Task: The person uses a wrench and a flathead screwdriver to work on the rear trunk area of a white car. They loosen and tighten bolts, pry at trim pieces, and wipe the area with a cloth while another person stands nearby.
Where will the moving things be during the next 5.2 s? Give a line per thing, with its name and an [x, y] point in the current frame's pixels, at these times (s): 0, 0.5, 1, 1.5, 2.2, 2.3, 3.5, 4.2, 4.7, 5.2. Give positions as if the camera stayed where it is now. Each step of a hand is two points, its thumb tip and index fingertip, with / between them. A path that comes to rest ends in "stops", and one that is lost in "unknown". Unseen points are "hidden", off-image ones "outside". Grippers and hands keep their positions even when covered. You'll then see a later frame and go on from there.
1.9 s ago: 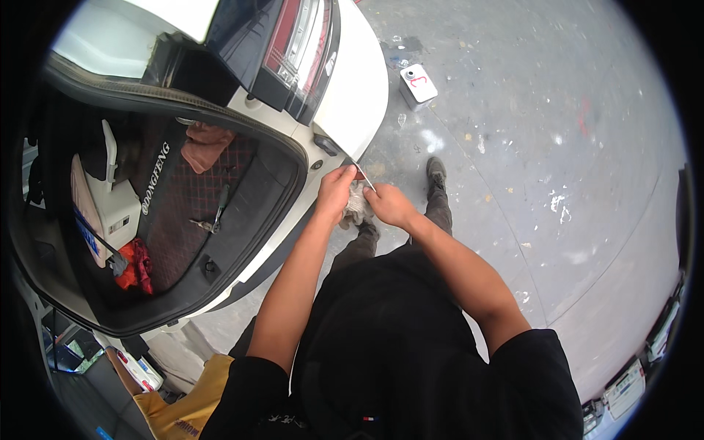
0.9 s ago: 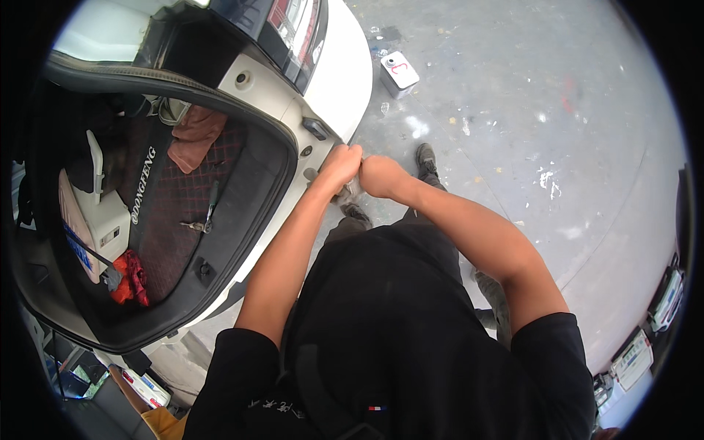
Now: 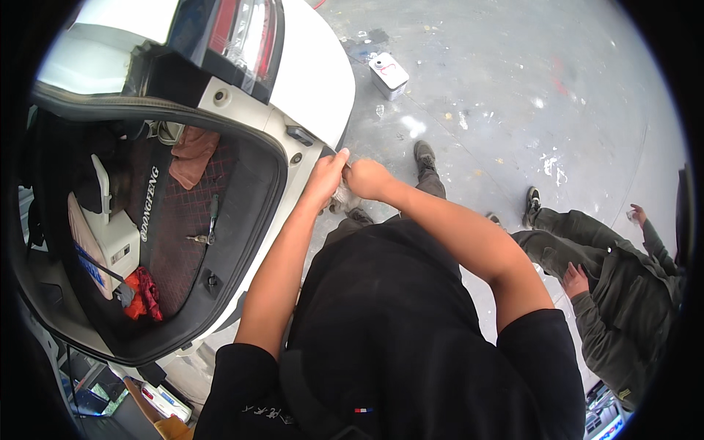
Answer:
forked metal trim pry tool: [347, 165] [360, 177] [375, 174] [360, 169] [344, 150] [343, 150] [334, 155] [328, 161] [330, 155] [333, 146]
gray work glove with blue trim: [343, 199] [325, 236] [191, 208] [225, 193] [230, 194] [230, 198] [227, 207] stops
left hand: [342, 153]/[349, 170] [310, 210]/[316, 220] [216, 201]/[213, 200] [236, 196]/[226, 190] [237, 192]/[230, 190] [237, 194]/[230, 190] [291, 137]/[290, 124] stops
right hand: [348, 176]/[356, 182] [364, 186]/[375, 189] [379, 186]/[385, 189] [361, 179]/[361, 182] [345, 159]/[339, 161] [344, 160]/[339, 162] [337, 161]/[341, 171] [334, 166]/[337, 176] [331, 162]/[337, 173] [331, 154]/[341, 157]

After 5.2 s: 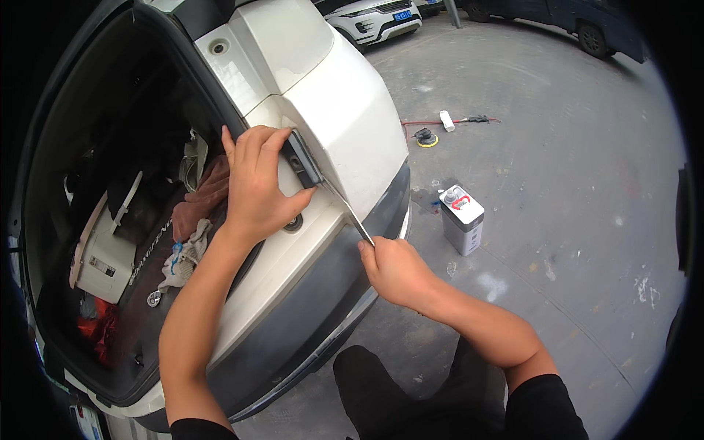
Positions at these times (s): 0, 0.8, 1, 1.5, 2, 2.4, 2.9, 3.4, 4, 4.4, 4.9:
forked metal trim pry tool: [365, 235] [377, 228] [366, 235] [357, 249] [369, 286] [371, 278] [393, 245] [388, 260] [368, 242] [357, 225] [360, 233]
left hand: [303, 186]/[291, 132] [311, 180]/[295, 127] [306, 182]/[290, 129] [303, 188]/[282, 133] [306, 187]/[290, 133] [311, 184]/[289, 132] [316, 185]/[291, 130] [313, 181]/[292, 132] [303, 207]/[288, 174] [358, 229]/[361, 248] [363, 244]/[354, 252]
right hand: [359, 244]/[377, 264] [371, 238]/[384, 255] [362, 244]/[375, 263] [356, 263]/[370, 283] [365, 301]/[376, 320] [366, 293]/[374, 315] [390, 256]/[386, 284] [389, 267]/[383, 281] [364, 250]/[361, 265] [359, 245]/[362, 260] [364, 256]/[365, 273]

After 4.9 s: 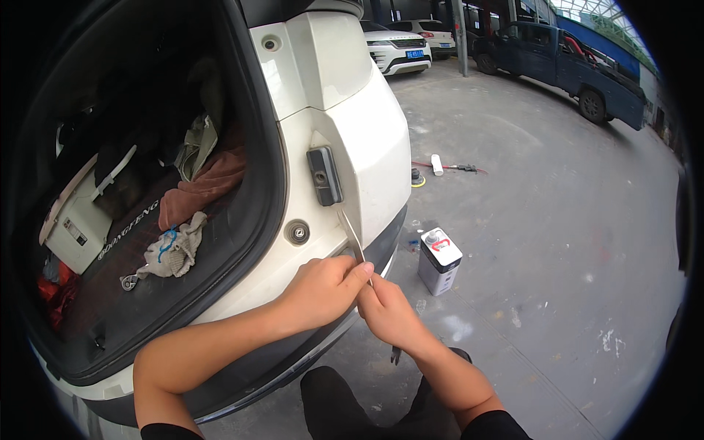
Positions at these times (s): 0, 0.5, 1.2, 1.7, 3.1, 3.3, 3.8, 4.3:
forked metal trim pry tool: [361, 256] [359, 255] [374, 251] [411, 234] [404, 176] [421, 191] [440, 195] [404, 183]
left hand: [364, 267]/[351, 273] [361, 267]/[348, 265] [419, 322]/[453, 331] [498, 312]/[509, 336] [361, 244]/[389, 275] [351, 198]/[371, 240] [343, 188]/[364, 216] [341, 191]/[359, 232]
right hand: [362, 278]/[358, 295] [357, 266]/[349, 279] [371, 261]/[385, 290] [406, 252]/[429, 272] [427, 183]/[461, 212] [445, 194]/[488, 233] [456, 197]/[486, 236] [424, 175]/[459, 219]

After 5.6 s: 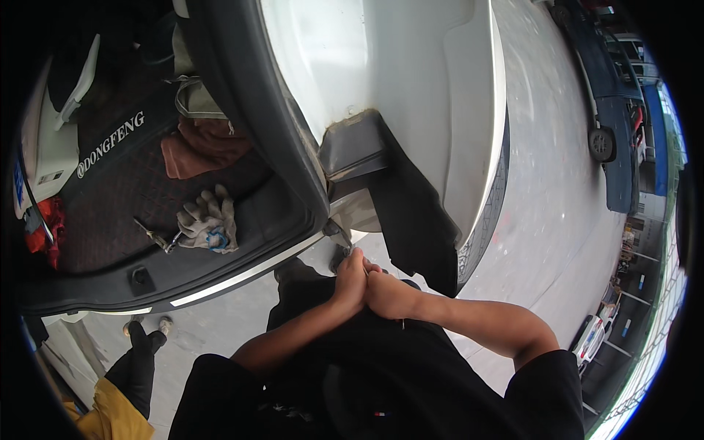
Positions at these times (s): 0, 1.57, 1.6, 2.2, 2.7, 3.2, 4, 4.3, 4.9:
forked metal trim pry tool: [351, 246] hidden hidden [303, 258] [329, 264] [387, 253] [224, 203] stops
left hand: [359, 250]/[367, 262] [323, 250]/[328, 252] [316, 245]/[321, 248] [301, 214]/[307, 219] [315, 221]/[318, 223] [343, 220]/[341, 217] [353, 216]/[349, 210] [347, 217]/[343, 214] [327, 215]/[326, 220]
right hand: [368, 295]/[374, 302] [352, 300]/[352, 297] [351, 301]/[352, 298] [343, 310]/[345, 301] [364, 313]/[366, 311] [389, 277]/[392, 278] [356, 273]/[355, 264] [365, 351]/[364, 351] [332, 372]/[329, 373]

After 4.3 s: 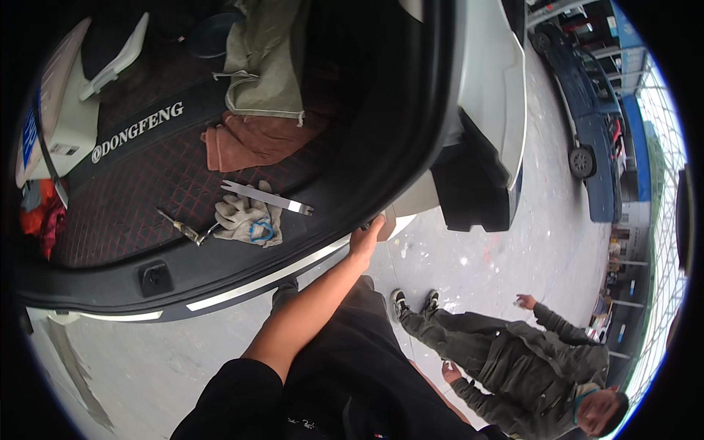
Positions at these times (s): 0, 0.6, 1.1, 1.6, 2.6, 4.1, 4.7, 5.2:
blue-handled flathead screwdriver: hidden hidden hidden [432, 353] [387, 242] [394, 204] [391, 210] [388, 211]
left hand: [381, 218]/[371, 220] [363, 216]/[357, 226] [353, 217]/[356, 232] [355, 221]/[354, 227] [391, 260]/[391, 248] [386, 215]/[375, 213] stops
right hand: [387, 361]/[385, 361] [360, 382]/[355, 384] [358, 384]/[353, 385] [434, 365]/[430, 367] [405, 258]/[405, 253] [407, 204]/[409, 201] [406, 207]/[406, 206] [406, 216]/[410, 215]

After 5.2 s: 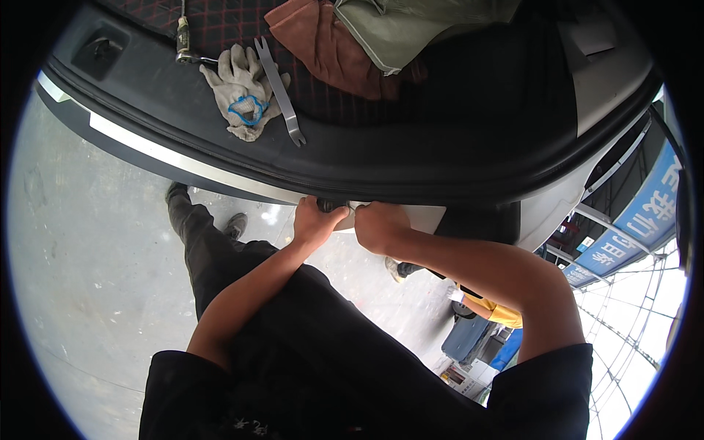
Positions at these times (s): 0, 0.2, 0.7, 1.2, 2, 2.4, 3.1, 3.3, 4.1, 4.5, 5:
black rectangular tailgate stop block: [331, 205] [304, 201] [300, 205] [284, 108] outside stops
blue-handled flathead screwdriver: [355, 208] [320, 203] [364, 260] [298, 253] [272, 248] [259, 323] hidden hidden hidden hidden hidden
ratchet wrench: [202, 59] [202, 59] [202, 59] [202, 59] [202, 59] [202, 59] [202, 59] [202, 59] [202, 59] [202, 59] [209, 77]
left hand: [343, 211]/[327, 202] [314, 206]/[310, 204] [294, 205]/[304, 194] [258, 115]/[323, 100] [196, 61]/[198, 38] [227, 79]/[245, 58] [284, 107]/[296, 103] [310, 103]/[319, 97] [240, 123]/[270, 98] [232, 99]/[247, 88] [201, 85]/[208, 68]
right hand: [370, 225]/[369, 227] [333, 212]/[333, 212] [372, 275]/[380, 274] [295, 262]/[295, 262] [263, 269]/[268, 247] [249, 319]/[256, 314] [241, 388]/[241, 381] [254, 398]/[254, 391] [212, 336]/[207, 331] [275, 210]/[278, 206] [284, 175]/[289, 177]

